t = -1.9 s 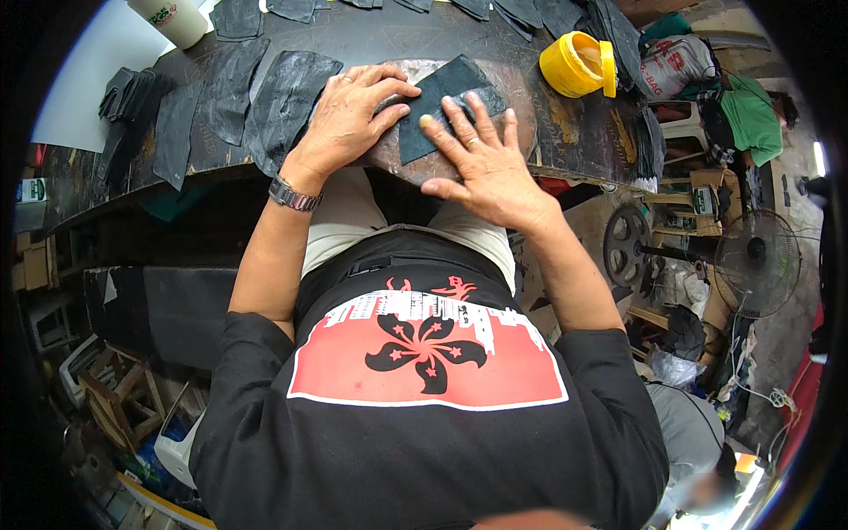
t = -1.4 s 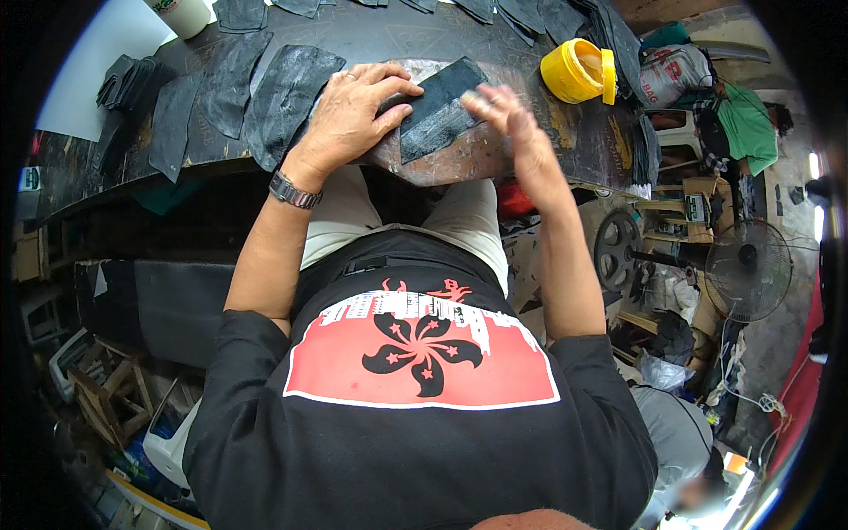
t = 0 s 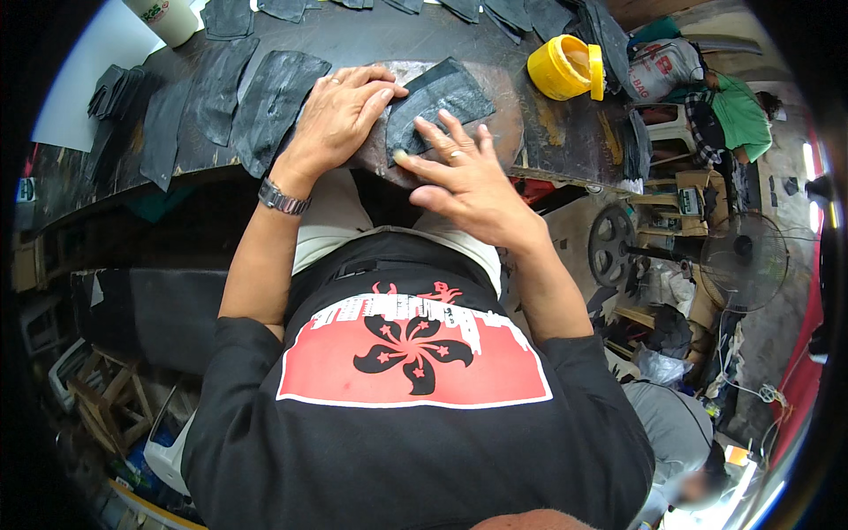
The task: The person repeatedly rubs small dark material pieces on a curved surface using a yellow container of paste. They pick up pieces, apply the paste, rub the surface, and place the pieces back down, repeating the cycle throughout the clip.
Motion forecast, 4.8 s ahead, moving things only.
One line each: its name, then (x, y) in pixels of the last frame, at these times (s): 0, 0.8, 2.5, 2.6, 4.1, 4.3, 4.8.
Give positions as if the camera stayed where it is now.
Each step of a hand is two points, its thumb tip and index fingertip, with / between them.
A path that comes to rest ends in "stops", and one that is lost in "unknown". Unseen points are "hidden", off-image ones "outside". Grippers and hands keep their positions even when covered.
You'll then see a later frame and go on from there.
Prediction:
small dark leather piece: (437, 106) (436, 113) (436, 110) (436, 110) (428, 113) (437, 101) (403, 103)
left hand: (383, 93)/(396, 89) (394, 107)/(397, 97) (372, 92)/(378, 69) (373, 92)/(380, 71) (388, 96)/(387, 73) (392, 98)/(390, 70) (366, 99)/(378, 87)
right hand: (410, 200)/(404, 155) (551, 78)/(569, 90) (394, 171)/(389, 109) (388, 181)/(381, 118) (441, 133)/(460, 84) (446, 147)/(461, 79) (478, 101)/(501, 41)

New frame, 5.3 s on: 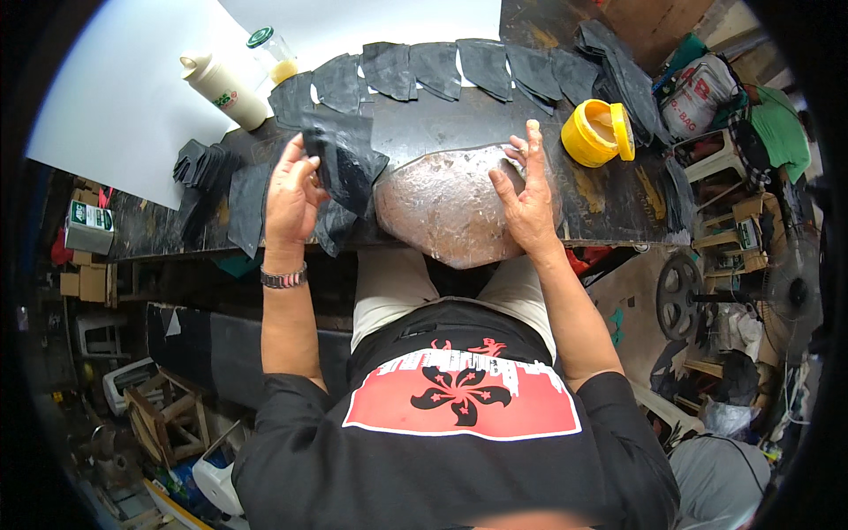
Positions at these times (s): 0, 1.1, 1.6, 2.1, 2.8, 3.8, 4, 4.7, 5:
small dark leather piece: (343, 159) (304, 167) stops
left hand: (313, 160)/(317, 130) (281, 175)/(279, 157) (276, 168)/(271, 152) (276, 169)/(271, 150) (325, 162)/(309, 135) (444, 205)/(446, 192) (445, 204)/(446, 196) (438, 196)/(421, 205) (455, 197)/(458, 170)
right hand: (489, 172)/(530, 123) (492, 175)/(524, 123) (489, 177)/(518, 124) (488, 178)/(511, 127) (495, 167)/(513, 127) (571, 170)/(585, 128) (548, 194)/(560, 159) (531, 198)/(561, 159) (581, 189)/(635, 171)

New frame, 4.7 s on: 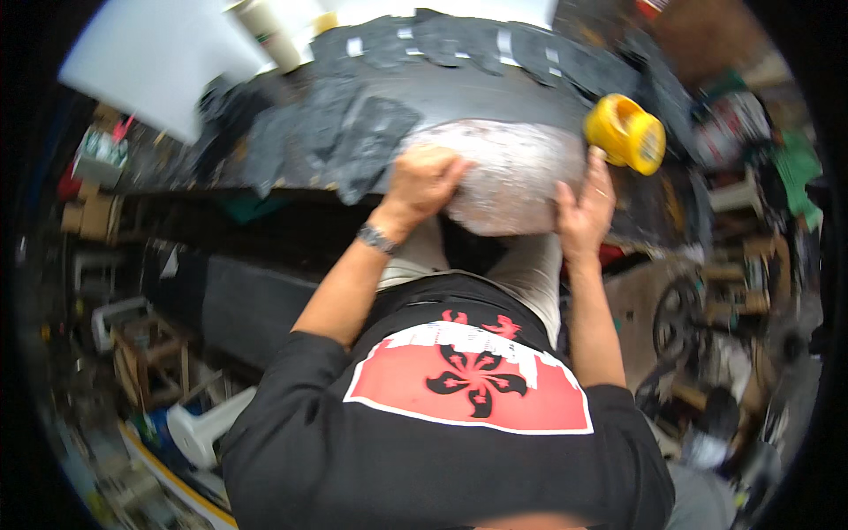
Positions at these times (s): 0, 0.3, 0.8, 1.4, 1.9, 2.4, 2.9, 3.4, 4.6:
yellow paste jar: (613, 127) (613, 127) (618, 135) (645, 171) (636, 168) (641, 183) (637, 165) stops
yellow jar lid: (647, 143) (647, 143) (643, 155) (695, 180) (649, 164) (656, 168) (648, 165) (645, 161) (658, 152)
left hand: (467, 162)/(449, 169) (485, 166)/(492, 140) (609, 164)/(610, 91) (626, 202)/(636, 135) (624, 210)/(636, 145) (618, 207)/(633, 156) (546, 198)/(557, 174) (546, 202)/(555, 179) (484, 172)/(480, 160)
right hand: (558, 183)/(594, 151) (608, 183)/(663, 177) (652, 157)/(689, 145) (690, 175)/(717, 164) (613, 177)/(649, 128) (629, 169)/(670, 128) (642, 157)/(679, 121) (637, 158)/(657, 154) (669, 166)/(678, 149)

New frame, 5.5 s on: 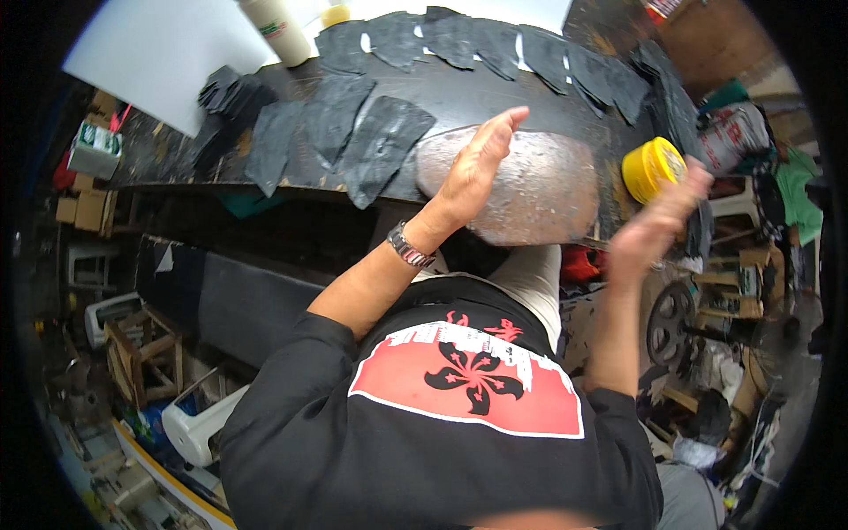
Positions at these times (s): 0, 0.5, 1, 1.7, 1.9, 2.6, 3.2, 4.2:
left hand: (506, 131)/(520, 113) (514, 133)/(526, 97) (478, 176)/(504, 147) (376, 219)/(384, 208) (337, 187)/(340, 170) (317, 123)/(313, 87) (316, 127)/(299, 87) (368, 165)/(362, 132)
right hand: (667, 212)/(696, 172) (560, 104)/(541, 51) (487, 100)/(511, 51) (422, 166)/(419, 100) (398, 155)/(372, 94) (373, 142)/(326, 108) (413, 135)/(413, 72) (412, 169)/(374, 121)

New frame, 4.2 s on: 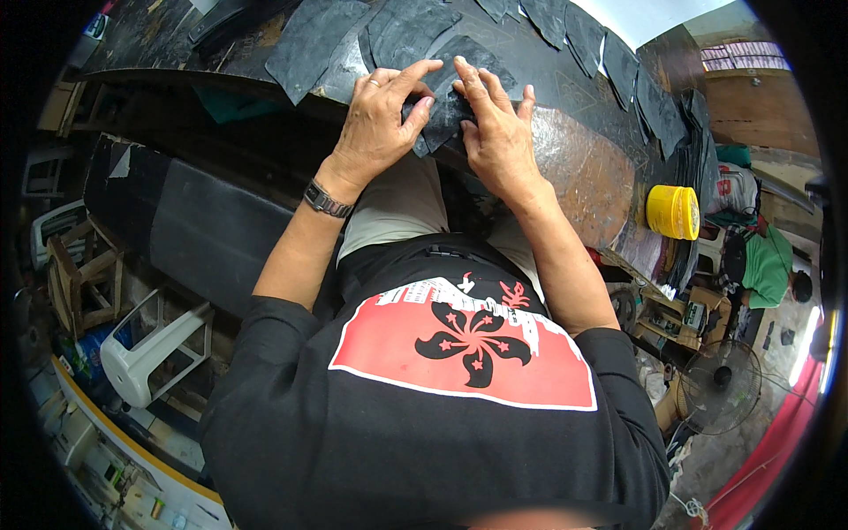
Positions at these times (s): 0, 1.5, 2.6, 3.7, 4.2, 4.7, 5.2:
left hand: (428, 102)/(441, 65) (432, 83)/(447, 76) (427, 95)/(436, 62) (272, 97)/(255, 57) (277, 81)/(263, 45) (281, 77)/(262, 44) (430, 101)/(456, 58)
right hand: (470, 123)/(461, 60) (499, 126)/(495, 57) (489, 68)/(524, 11) (353, 110)/(295, 66) (339, 93)/(278, 72) (496, 98)/(498, 34) (487, 123)/(490, 53)

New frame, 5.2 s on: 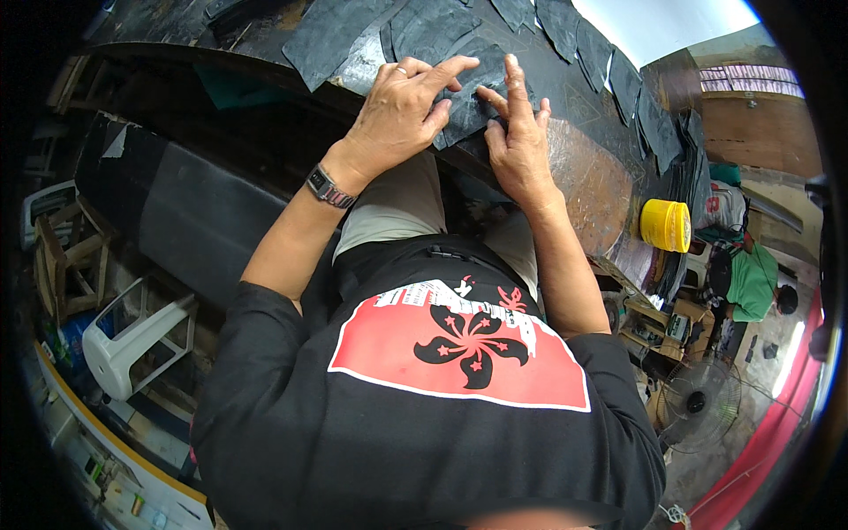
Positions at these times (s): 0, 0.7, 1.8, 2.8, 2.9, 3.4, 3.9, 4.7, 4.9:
wide dark leather piece: (474, 90) (474, 91) (492, 95) (487, 97) (501, 90) (584, 93) (479, 96) (469, 92) (468, 94)
left hand: (445, 102)/(478, 62) (445, 92)/(479, 55) (447, 96)/(473, 58) (433, 121)/(435, 75) (439, 120)/(435, 71) (431, 106)/(438, 63) (426, 130)/(416, 88) (436, 139)/(425, 93) (434, 143)/(413, 89)
right hand: (497, 128)/(508, 61) (505, 131)/(497, 68) (532, 103)/(555, 57) (524, 65)/(536, 24) (534, 63)/(547, 19) (611, 72)/(637, 21) (500, 52)/(496, 13) (493, 60)/(495, 23) (491, 61)/(490, 25)

